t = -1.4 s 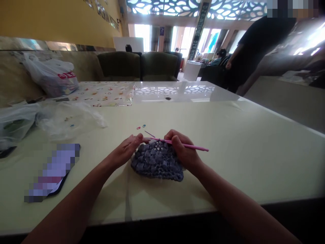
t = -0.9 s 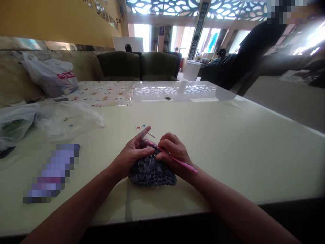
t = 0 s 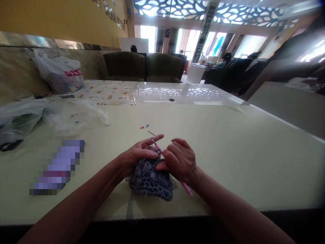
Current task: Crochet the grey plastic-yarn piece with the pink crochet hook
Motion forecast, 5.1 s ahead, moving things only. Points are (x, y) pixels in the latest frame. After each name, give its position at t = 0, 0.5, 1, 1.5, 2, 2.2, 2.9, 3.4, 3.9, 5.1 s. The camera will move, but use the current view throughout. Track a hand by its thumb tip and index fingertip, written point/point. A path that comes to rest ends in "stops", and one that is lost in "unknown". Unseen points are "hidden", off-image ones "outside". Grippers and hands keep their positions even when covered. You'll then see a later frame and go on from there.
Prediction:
grey crochet piece: (151, 180) (145, 164) (157, 175) (153, 168) (156, 167) (156, 168) (151, 161) (151, 167) (159, 166) (156, 175)
pink crochet hook: (172, 167) (179, 158) (180, 157) (183, 153) (174, 163) (169, 165) (179, 157) (179, 163) (182, 151) (170, 164)
left hand: (159, 155)/(164, 136) (149, 145)/(155, 130) (161, 148)/(167, 145) (153, 153)/(155, 151) (155, 149)/(160, 140) (160, 148)/(159, 135) (152, 145)/(155, 138) (151, 149)/(157, 140) (154, 144)/(160, 143) (163, 151)/(161, 135)
right hand: (156, 170)/(166, 164) (169, 158)/(171, 160) (163, 155)/(158, 148) (172, 153)/(163, 153) (155, 159)/(160, 157) (153, 155)/(161, 154) (164, 155)/(161, 153) (163, 164)/(163, 159) (167, 146)/(168, 151) (155, 157)/(166, 158)

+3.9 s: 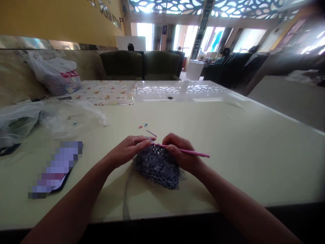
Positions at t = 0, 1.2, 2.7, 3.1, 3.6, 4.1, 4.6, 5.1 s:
grey crochet piece: (157, 166) (154, 175) (155, 182) (155, 175) (151, 153) (149, 156) (149, 157) (147, 151)
pink crochet hook: (180, 150) (168, 164) (176, 160) (169, 149) (145, 135) (153, 138) (153, 138) (148, 128)
left hand: (152, 143)/(158, 142) (161, 150)/(159, 134) (160, 161)/(166, 143) (152, 139)/(150, 152) (142, 133)/(139, 137) (149, 141)/(145, 145) (148, 141)/(145, 143) (141, 135)/(139, 139)
right hand: (164, 146)/(166, 150) (152, 157)/(164, 157) (162, 159)/(168, 161) (159, 154)/(158, 152) (161, 147)/(162, 147) (155, 176)/(155, 173) (150, 161)/(155, 147) (155, 132)/(155, 139)

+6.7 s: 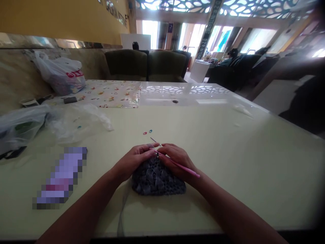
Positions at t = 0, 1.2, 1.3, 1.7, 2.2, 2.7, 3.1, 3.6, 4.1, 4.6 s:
grey crochet piece: (157, 176) (152, 181) (152, 182) (156, 174) (154, 177) (158, 175) (159, 176) (158, 173) (158, 182) (155, 189)
pink crochet hook: (178, 164) (177, 160) (177, 162) (171, 168) (175, 170) (182, 162) (177, 162) (179, 157) (173, 168) (177, 179)
left hand: (156, 152)/(161, 147) (152, 165)/(159, 157) (151, 165)/(158, 155) (154, 158)/(158, 142) (156, 162)/(162, 147) (151, 155)/(155, 143) (157, 157)/(160, 144) (153, 148)/(149, 129) (161, 159)/(153, 133) (158, 163)/(158, 134)
right hand: (159, 156)/(156, 157) (163, 160)/(160, 166) (163, 162)/(161, 168) (158, 157)/(161, 162) (159, 163)/(161, 165) (164, 156)/(170, 164) (160, 156)/(165, 161) (164, 152)/(166, 157) (157, 157)/(164, 164) (162, 176)/(163, 171)

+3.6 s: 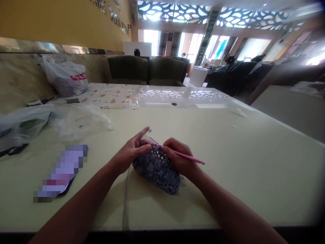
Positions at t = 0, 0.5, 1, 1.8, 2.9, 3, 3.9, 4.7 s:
grey crochet piece: (156, 169) (156, 177) (154, 182) (155, 187) (157, 180) (155, 180) (150, 169) (156, 170)
pink crochet hook: (177, 153) (171, 164) (174, 172) (174, 176) (181, 163) (180, 163) (180, 155) (172, 167)
left hand: (152, 144)/(149, 128) (160, 154)/(153, 132) (156, 158)/(157, 132) (158, 161)/(162, 138) (156, 148)/(164, 149) (158, 153)/(165, 145) (151, 152)/(156, 140) (152, 153)/(158, 144)
right hand: (162, 148)/(165, 153) (156, 154)/(162, 161) (160, 168)/(161, 166) (159, 172)/(161, 168) (162, 155)/(159, 157) (163, 155)/(161, 158) (164, 151)/(161, 156) (157, 155)/(161, 162)

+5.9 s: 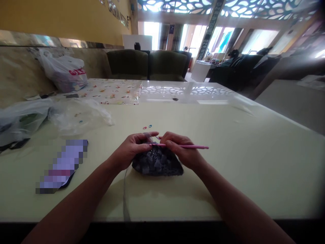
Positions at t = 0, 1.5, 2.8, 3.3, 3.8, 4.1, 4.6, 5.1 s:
grey crochet piece: (156, 161) (159, 169) (160, 169) (159, 167) (156, 166) (159, 167) (156, 168) (156, 163)
pink crochet hook: (179, 146) (170, 157) (179, 153) (182, 149) (181, 151) (181, 152) (183, 150) (169, 163)
left hand: (155, 147)/(158, 136) (161, 148)/(155, 129) (158, 144)/(165, 141) (156, 155)/(163, 143) (151, 141)/(161, 141) (158, 149)/(165, 140) (154, 155)/(159, 151) (156, 148)/(161, 138)
right hand: (164, 142)/(165, 151) (156, 146)/(163, 152) (162, 146)/(160, 146) (166, 146)/(163, 150) (166, 144)/(162, 151) (165, 146)/(161, 150) (166, 148)/(163, 155) (157, 149)/(161, 155)

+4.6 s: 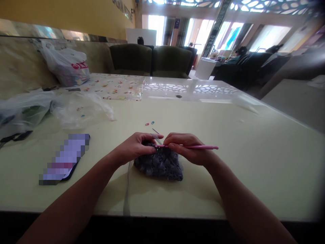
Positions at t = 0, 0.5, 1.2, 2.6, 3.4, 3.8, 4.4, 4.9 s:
grey crochet piece: (158, 164) (158, 159) (155, 159) (162, 167) (157, 171) (159, 175) (159, 178) (156, 167)
pink crochet hook: (187, 147) (172, 159) (179, 155) (179, 152) (181, 160) (178, 161) (180, 164) (189, 146)
left hand: (157, 151)/(162, 148) (159, 145)/(164, 134) (158, 145)/(163, 132) (164, 144)/(160, 124) (157, 147)/(161, 122) (163, 150)/(159, 120) (159, 152)/(167, 129) (157, 146)/(163, 129)
right hand: (169, 145)/(166, 152) (160, 145)/(164, 151) (163, 148)/(164, 151) (162, 145)/(167, 151) (166, 157)/(169, 157) (159, 149)/(167, 155) (164, 165)/(166, 158) (172, 140)/(175, 153)

